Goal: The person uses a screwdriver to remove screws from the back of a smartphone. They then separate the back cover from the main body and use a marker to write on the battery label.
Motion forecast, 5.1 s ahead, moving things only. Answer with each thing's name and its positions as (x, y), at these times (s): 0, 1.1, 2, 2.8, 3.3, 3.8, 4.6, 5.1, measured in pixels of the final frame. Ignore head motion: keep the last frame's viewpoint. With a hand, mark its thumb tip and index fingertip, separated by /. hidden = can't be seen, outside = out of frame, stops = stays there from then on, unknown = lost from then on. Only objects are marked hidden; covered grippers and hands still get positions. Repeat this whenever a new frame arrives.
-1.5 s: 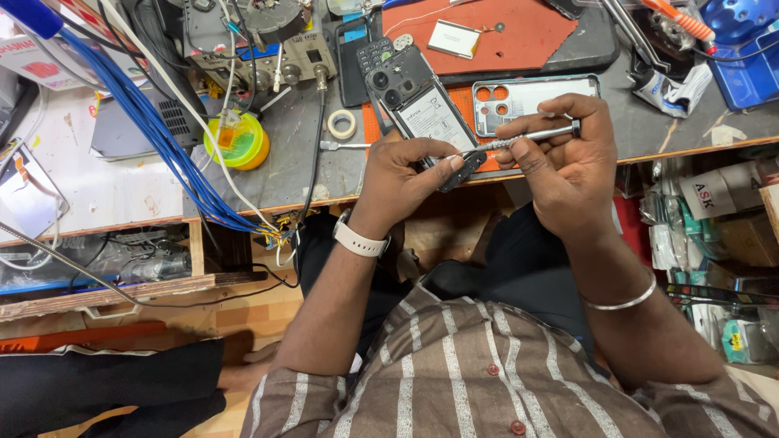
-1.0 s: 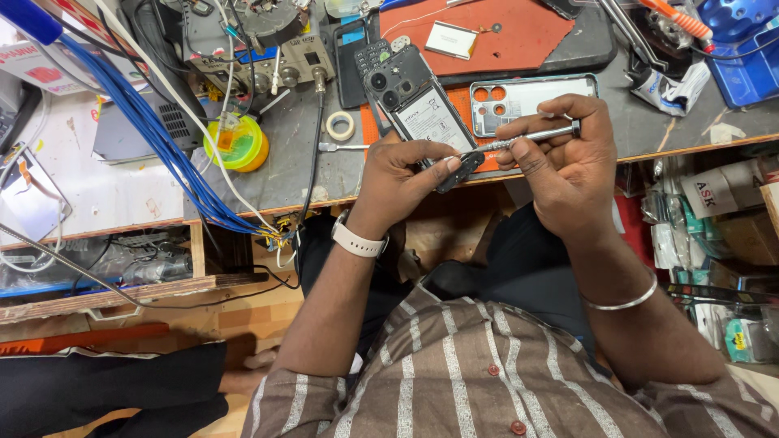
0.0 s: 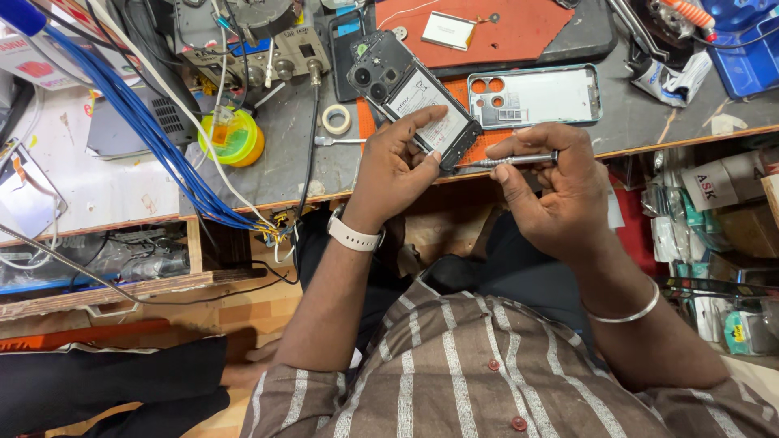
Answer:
silver precision screwdriver: (511, 161) (491, 151) (487, 153) (496, 150) (493, 148) (672, 105) (525, 128) (517, 129)
left hand: (435, 156)/(444, 111) (427, 156)/(435, 102) (427, 155)/(434, 100) (432, 153)/(433, 98) (431, 152)/(432, 96) (445, 152)/(438, 113) (453, 161)/(448, 138) (446, 153)/(447, 144)
right hand: (503, 168)/(526, 137) (463, 170)/(480, 127) (457, 163)/(467, 124) (461, 162)/(480, 122) (462, 157)/(476, 117) (650, 100)/(696, 79) (517, 128)/(543, 94) (503, 132)/(532, 97)

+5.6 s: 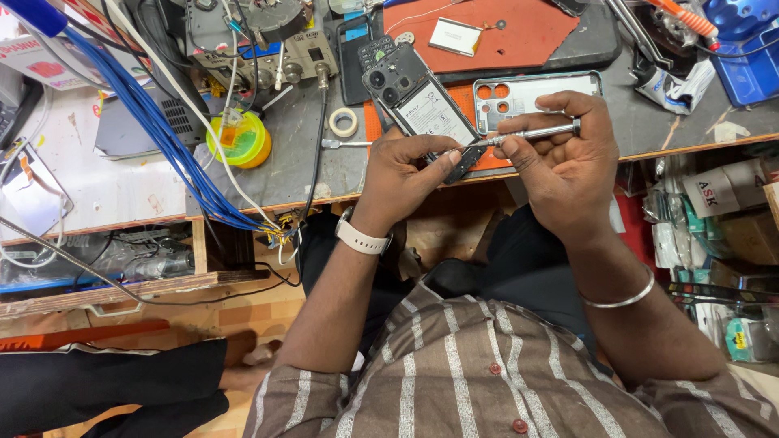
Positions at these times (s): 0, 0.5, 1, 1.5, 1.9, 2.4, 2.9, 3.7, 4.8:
silver precision screwdriver: (526, 135) (524, 136) (544, 143) (534, 150) (529, 157) (530, 160) (529, 158) (529, 135) (527, 137)
right hand: (511, 141)/(543, 110) (508, 144)/(542, 112) (524, 147)/(558, 119) (517, 155)/(545, 121) (497, 162)/(531, 129) (502, 162)/(525, 136) (503, 163)/(522, 126) (520, 145)/(550, 103) (516, 146)/(548, 105)

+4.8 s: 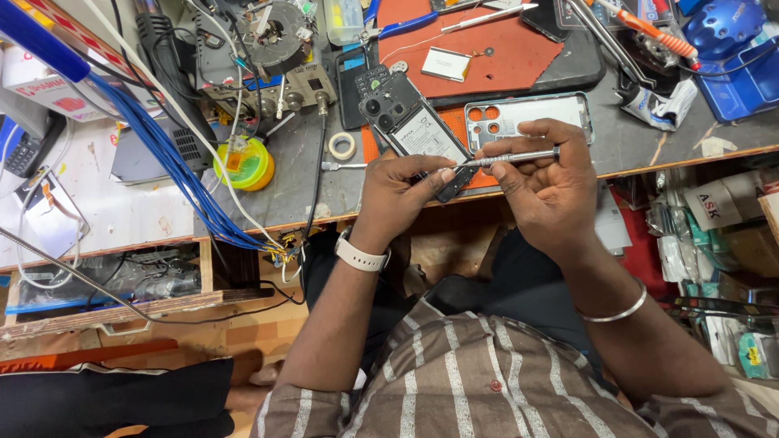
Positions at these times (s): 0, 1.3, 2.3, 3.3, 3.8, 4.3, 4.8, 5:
black smartphone with exposed battery: (417, 136) (442, 168) (442, 167) (442, 166) (436, 142) (433, 140) (424, 143) (423, 144)
silver precision screwdriver: (509, 158) (506, 114) (494, 107) (537, 75) (630, 135) (614, 134) (517, 163) (513, 166)
left hand: (449, 175)/(449, 165) (441, 200)/(451, 193) (439, 200)/(453, 193) (442, 196)/(451, 190) (446, 187)/(455, 166) (455, 179)/(454, 163) (450, 183)/(449, 174) (447, 184)/(446, 176)
right hand: (499, 167)/(525, 128) (495, 120)/(528, 90) (481, 111)/(506, 79) (516, 84)/(541, 52) (618, 133)/(650, 112) (608, 134)/(640, 105) (515, 165)/(537, 135) (512, 170)/(532, 139)

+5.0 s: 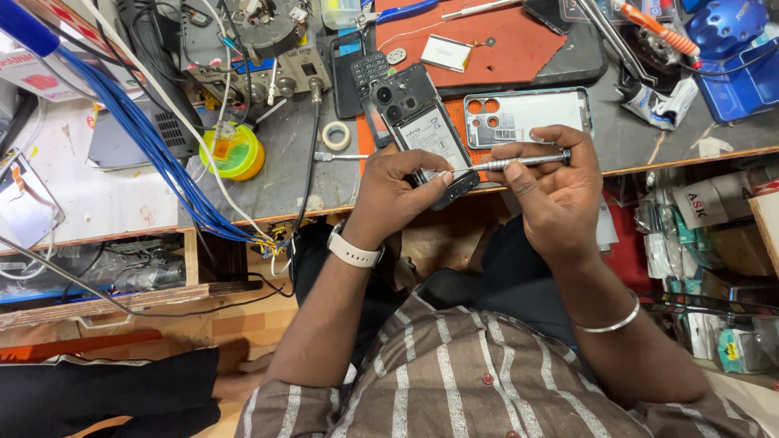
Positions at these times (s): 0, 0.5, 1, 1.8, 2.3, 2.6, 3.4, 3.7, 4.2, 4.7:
black smartphone with exposed battery: (424, 136) (425, 136) (426, 134) (428, 137) (430, 138) (449, 160) stops
silver precision screwdriver: (516, 162) (519, 167) (520, 166) (522, 169) (524, 168) (565, 121) (529, 101) (528, 95) (530, 100) (535, 98)
left hand: (447, 179)/(446, 171) (449, 181)/(447, 171) (450, 181)/(448, 172) (452, 184)/(449, 175) (454, 188)/(448, 173) (454, 201)/(457, 189) (453, 205)/(459, 194) stops
right hand: (515, 166)/(537, 135) (514, 172)/(537, 139) (516, 171)/(538, 140) (516, 175)/(539, 143) (518, 173)/(543, 139) (545, 126)/(585, 97) (514, 100)/(556, 71) (522, 101)/(548, 71) (521, 102)/(552, 67) (512, 107)/(549, 74)

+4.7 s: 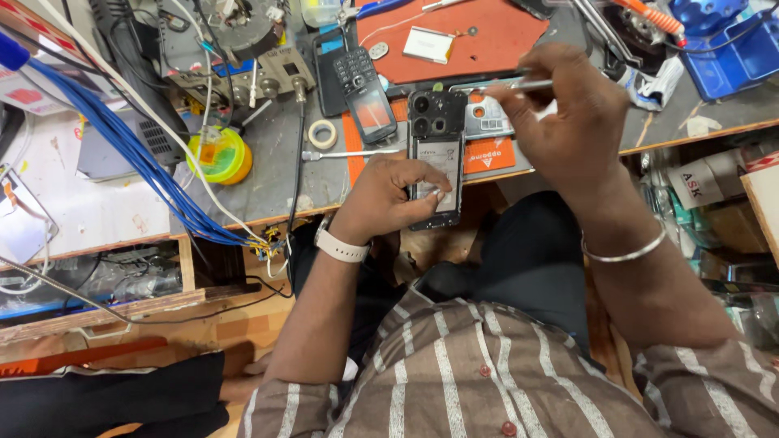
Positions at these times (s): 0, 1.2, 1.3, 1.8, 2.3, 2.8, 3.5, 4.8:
black smartphone with exposed battery: (435, 158) (422, 142) (420, 143) (423, 144) (414, 140) (408, 134) stops
silver precision screwdriver: (509, 86) (624, 112) (608, 97) (610, 99) stops
phone back cover with camera cutouts: (516, 108) (516, 108) (516, 108) (516, 108) (516, 108) (513, 104) (513, 102) (501, 121)
left hand: (436, 200)/(443, 190) (429, 173)/(435, 165) (429, 176)/(433, 167) (432, 175)/(436, 165) (423, 168)/(427, 160) (420, 162)/(427, 152) stops
right hand: (490, 96)/(523, 61) (616, 120)/(620, 119) (604, 116)/(608, 111) (517, 119)/(516, 108) (482, 123)/(486, 109) (553, 121)/(551, 109) (548, 113)/(549, 108) (536, 101)/(542, 95)

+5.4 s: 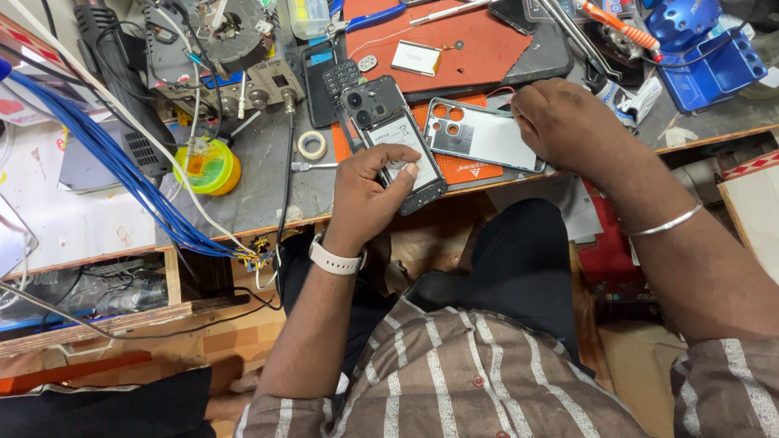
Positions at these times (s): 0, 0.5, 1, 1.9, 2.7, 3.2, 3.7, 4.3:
phone back cover with camera cutouts: (484, 136) (483, 135) (452, 166) (435, 158) stops
left hand: (412, 170)/(413, 158) (413, 170)/(413, 160) (412, 148)/(415, 157) (396, 136)/(414, 139) (399, 138)/(412, 156) (399, 142)/(400, 169) (398, 140)/(399, 168) (399, 141)/(397, 174)
right hand: (521, 117)/(529, 114) (518, 115)/(521, 112) (497, 152)/(496, 146) (474, 159)/(477, 143) (430, 139)/(428, 112) (431, 132)/(436, 106) (437, 129)/(440, 99) (434, 128)/(440, 95)

